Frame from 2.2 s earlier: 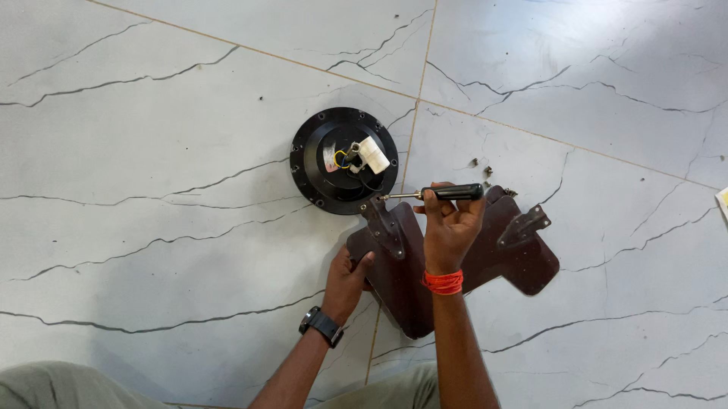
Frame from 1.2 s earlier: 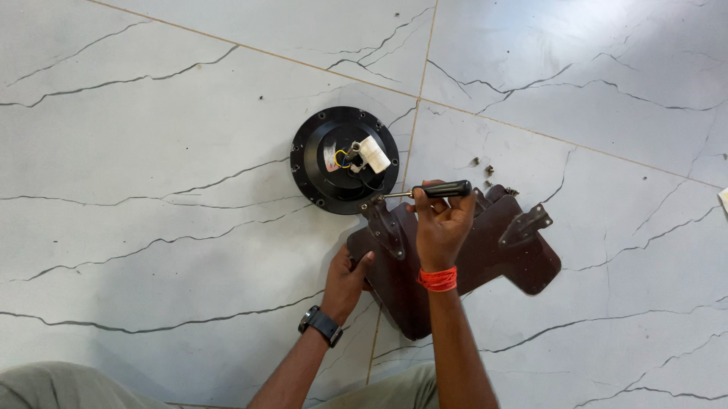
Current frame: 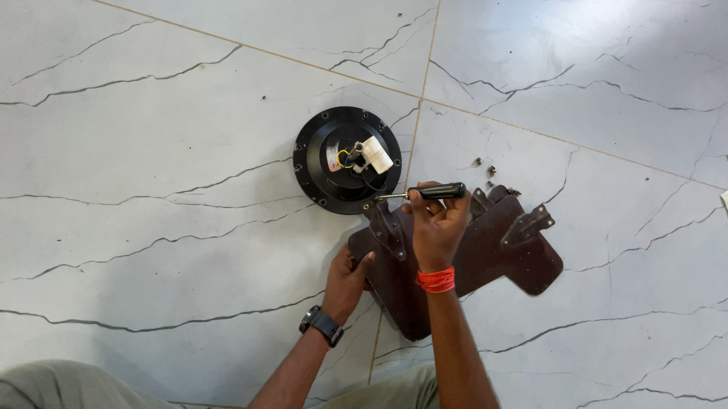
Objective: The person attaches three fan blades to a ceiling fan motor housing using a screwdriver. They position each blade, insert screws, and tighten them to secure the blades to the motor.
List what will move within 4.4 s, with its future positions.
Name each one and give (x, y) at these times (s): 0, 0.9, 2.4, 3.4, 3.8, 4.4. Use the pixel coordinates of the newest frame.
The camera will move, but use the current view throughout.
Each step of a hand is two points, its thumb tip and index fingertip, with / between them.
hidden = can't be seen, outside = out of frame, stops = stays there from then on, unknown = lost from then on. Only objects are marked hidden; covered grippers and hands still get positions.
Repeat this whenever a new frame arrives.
black-handled screwdriver: (431, 192) (431, 195) (425, 190) (445, 186) (471, 181) (484, 182)
dark brown fan blade: (397, 272) (396, 272) (392, 267) (394, 268) (410, 265) (416, 256)
left hand: (374, 252)/(373, 241) (373, 252)/(373, 241) (365, 249)/(366, 239) (368, 248)/(369, 237) (382, 239)/(382, 229) (388, 231)/(389, 216)
right hand: (414, 192)/(436, 186) (414, 194)/(435, 187) (409, 190)/(425, 185) (436, 182)/(452, 180) (458, 177)/(480, 176) (471, 176)/(494, 177)

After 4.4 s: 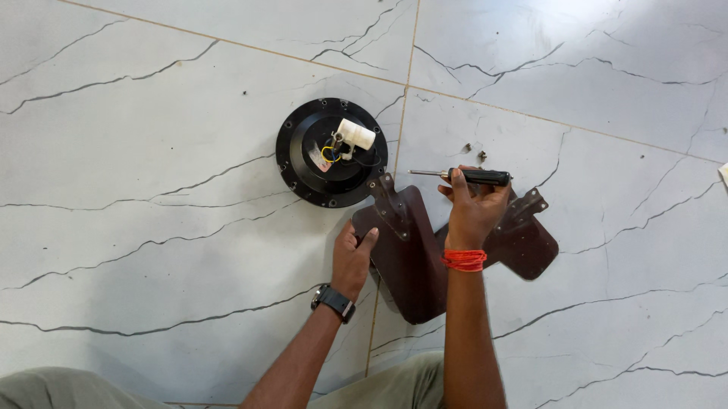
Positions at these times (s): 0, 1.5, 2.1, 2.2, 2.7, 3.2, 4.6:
black-handled screwdriver: (469, 176) (407, 185) (393, 187) (393, 186) (411, 185) (428, 181) (408, 182)
dark brown fan blade: (405, 253) (354, 266) (337, 274) (337, 273) (347, 275) (361, 269) (362, 268)
left hand: (376, 229)/(376, 215) (325, 242)/(327, 228) (310, 243)/(313, 229) (310, 245)/(310, 231) (321, 243)/(324, 232) (333, 241)/(333, 226) (335, 241)/(335, 227)
right hand: (456, 171)/(479, 171) (398, 183)/(414, 178) (381, 187)/(395, 183) (382, 188)/(395, 182) (402, 183)/(416, 178) (418, 178)/(435, 174) (400, 181)/(417, 174)

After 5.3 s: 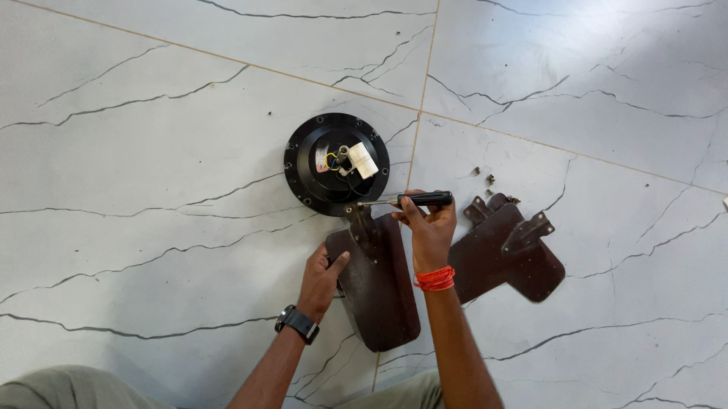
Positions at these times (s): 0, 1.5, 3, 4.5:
black-handled screwdriver: (414, 199) (409, 203) (385, 205) (386, 208)
right hand: (406, 199)/(421, 193) (397, 207)/(441, 180) (391, 212)/(402, 196) (375, 212)/(405, 193)

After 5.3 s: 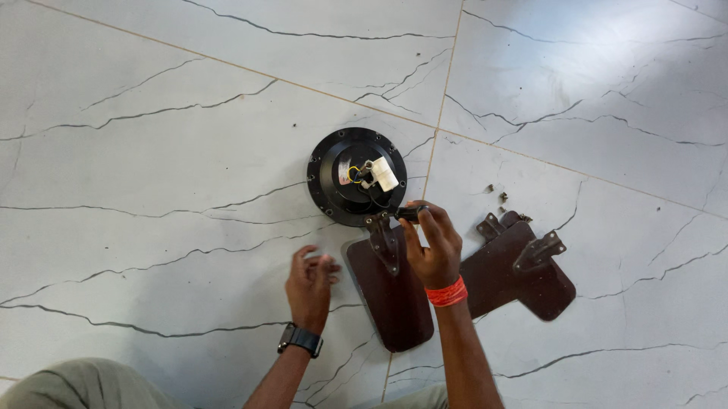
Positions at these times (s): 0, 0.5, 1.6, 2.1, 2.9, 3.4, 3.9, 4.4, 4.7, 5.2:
left hand: (327, 256)/(318, 245) (351, 239)/(317, 195) (358, 244)/(317, 192) (359, 244)/(318, 191) (358, 244)/(318, 191) (359, 243)/(318, 191) (359, 243)/(318, 191) (359, 243)/(320, 191) stops
right hand: (403, 218)/(413, 202) (412, 225)/(426, 212) (409, 224)/(430, 214) (400, 223)/(423, 210) (401, 222)/(425, 208) (387, 224)/(410, 207) (406, 218)/(436, 198) (399, 219)/(415, 203) (398, 217)/(416, 206) (396, 221)/(433, 200)

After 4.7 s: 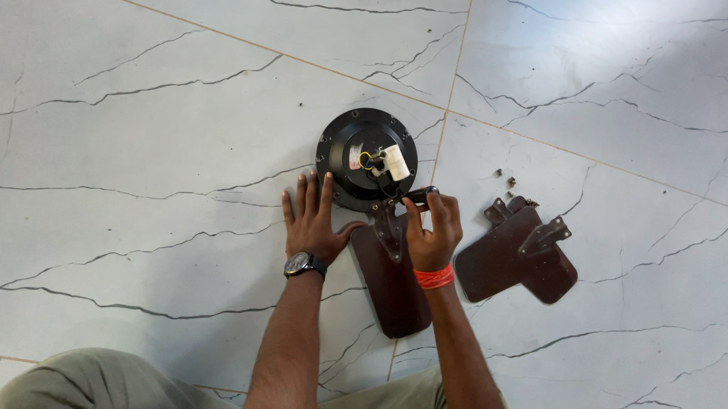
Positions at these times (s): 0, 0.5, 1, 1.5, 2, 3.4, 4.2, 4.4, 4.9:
black-handled screwdriver: (414, 197) (417, 198) (419, 197) (431, 197) (420, 199) (412, 200) (417, 200) stops
dark brown fan blade: (391, 276) (391, 276) (391, 276) (419, 254) (430, 257) stops
right hand: (406, 199)/(426, 188) (404, 203)/(445, 182) (407, 203)/(448, 182) (414, 203)/(466, 184) (402, 204)/(442, 181) (407, 206)/(421, 187) (411, 208)/(439, 180) (407, 206)/(441, 179) (411, 205)/(445, 176)

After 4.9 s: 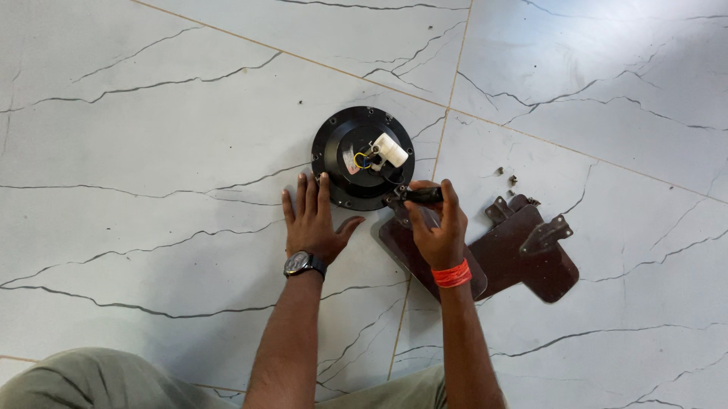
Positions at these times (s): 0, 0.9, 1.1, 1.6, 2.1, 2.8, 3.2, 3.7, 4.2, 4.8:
black-handled screwdriver: (421, 194) (607, 223) (599, 227) (557, 207) (532, 199) (533, 199) (528, 194) (540, 198) (541, 203) (533, 201)
right hand: (410, 202)/(446, 173) (588, 217)/(657, 230) (581, 219)/(635, 229) (544, 199)/(561, 204) (520, 192)/(534, 201) (520, 192)/(533, 199) (516, 187)/(532, 198) (528, 190)/(542, 198) (526, 194)/(540, 198) (517, 194)/(532, 200)

